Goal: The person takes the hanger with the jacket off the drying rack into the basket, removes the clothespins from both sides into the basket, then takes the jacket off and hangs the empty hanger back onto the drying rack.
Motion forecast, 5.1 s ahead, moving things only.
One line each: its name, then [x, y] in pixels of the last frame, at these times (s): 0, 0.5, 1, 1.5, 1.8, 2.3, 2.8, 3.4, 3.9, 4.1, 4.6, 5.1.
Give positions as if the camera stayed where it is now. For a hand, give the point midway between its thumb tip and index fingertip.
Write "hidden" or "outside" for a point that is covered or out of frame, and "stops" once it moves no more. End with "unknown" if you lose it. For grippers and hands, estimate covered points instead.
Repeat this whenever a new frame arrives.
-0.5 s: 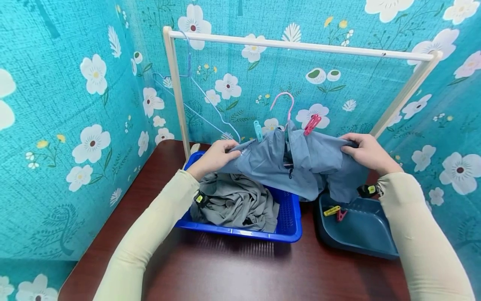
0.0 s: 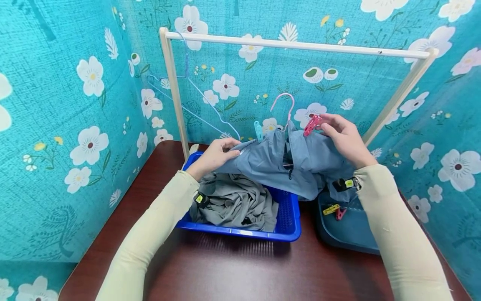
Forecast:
pink wire hanger: [289, 122] [290, 123] [289, 123] [283, 118] [280, 115] [279, 114] [280, 114] stops
pink clothespin: [312, 126] [312, 128] [323, 121] [340, 139] [350, 155] [359, 184] [357, 204] [357, 208] [354, 215] [354, 216] stops
light blue clothespin: [259, 131] [259, 133] [258, 133] [255, 126] [252, 123] [252, 122] [252, 122] [252, 122] [252, 123] stops
right hand: [326, 119] [320, 118] [334, 112] [347, 131] [356, 147] [366, 175] [363, 194] [363, 202] [362, 211] [362, 213] [366, 211] [367, 185]

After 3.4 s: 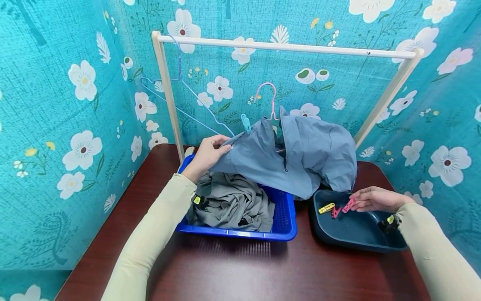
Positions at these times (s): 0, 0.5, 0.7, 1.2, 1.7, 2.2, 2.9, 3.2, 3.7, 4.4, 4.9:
blue-gray jacket: [292, 154] [292, 154] [292, 154] [293, 155] [293, 155] [291, 156] [288, 164] [286, 166] [282, 165] stops
pink wire hanger: [274, 115] [274, 115] [274, 115] [275, 116] [276, 117] [276, 119] [278, 119] [279, 116] [282, 112] stops
pink clothespin: [349, 205] [347, 212] stops
light blue clothespin: [246, 123] [246, 124] [246, 124] [248, 124] [249, 125] [249, 126] [251, 127] [251, 129] [254, 132] stops
left hand: [236, 143] [236, 144] [237, 144] [238, 144] [238, 145] [238, 146] [239, 147] [239, 148] stops
right hand: [356, 199] [356, 209] [356, 210] [360, 208] [359, 183] [314, 158] [268, 141] [264, 130] [259, 122] [256, 124] [256, 125]

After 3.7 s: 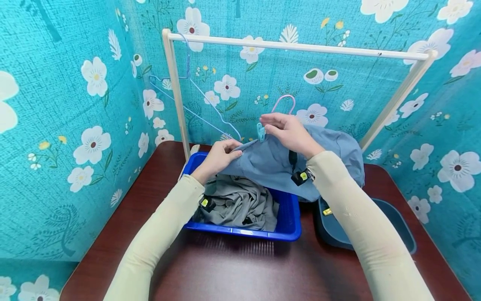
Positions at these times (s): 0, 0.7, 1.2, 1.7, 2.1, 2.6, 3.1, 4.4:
blue-gray jacket: [289, 166] [287, 165] [287, 165] [292, 163] [294, 163] [297, 157] stops
light blue clothespin: [261, 131] [262, 133] [261, 133] [272, 133] [300, 147] [331, 172] [355, 191] [361, 210]
right hand: [267, 121] [264, 124] [264, 124] [277, 123] [305, 137] [337, 161] [362, 181] [369, 202]

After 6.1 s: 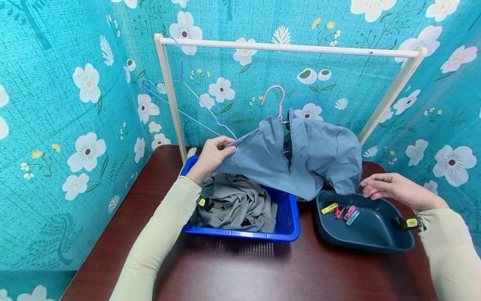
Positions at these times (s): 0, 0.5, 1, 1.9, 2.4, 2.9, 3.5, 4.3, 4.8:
pink wire hanger: [280, 116] [281, 117] [283, 118] [282, 116] [280, 114] [273, 123] [270, 125] [266, 127] [263, 127]
left hand: [240, 145] [241, 146] [241, 146] [241, 144] [237, 141] [250, 140] stops
right hand: [369, 184] [351, 158] [331, 133] [313, 121] [331, 123] [332, 131] [343, 136] [353, 139] [358, 149]

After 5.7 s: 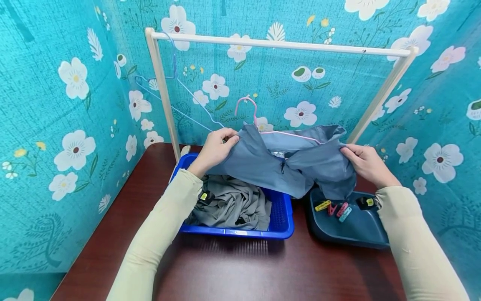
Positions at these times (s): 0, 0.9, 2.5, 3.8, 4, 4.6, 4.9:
blue-gray jacket: [292, 164] [294, 165] [289, 163] [274, 168] [276, 169] [280, 171] [281, 172]
pink wire hanger: [256, 126] [261, 128] [256, 122] [257, 118] [258, 121] [265, 133] [270, 132]
right hand: [344, 151] [350, 147] [345, 152] [296, 162] [307, 152] [323, 147] [329, 146]

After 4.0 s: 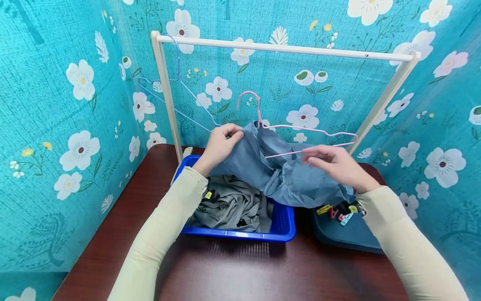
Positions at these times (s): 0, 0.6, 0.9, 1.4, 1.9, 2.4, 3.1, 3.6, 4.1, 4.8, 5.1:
blue-gray jacket: [278, 171] [283, 174] [283, 174] [284, 176] [283, 178] [282, 179] [280, 184] stops
pink wire hanger: [261, 123] [267, 136] [272, 134] [289, 130] [300, 129] [314, 127] [333, 99] [322, 98] [313, 97] [307, 87] [297, 80]
left hand: [248, 132] [251, 139] [248, 140] [236, 148] [234, 155] [227, 156] [220, 186] [224, 182] [180, 123] [180, 119] [180, 124]
right hand: [310, 155] [325, 150] [331, 149] [346, 147] [358, 148] [373, 148] [385, 136] [374, 132] [366, 130] [358, 118] [350, 113]

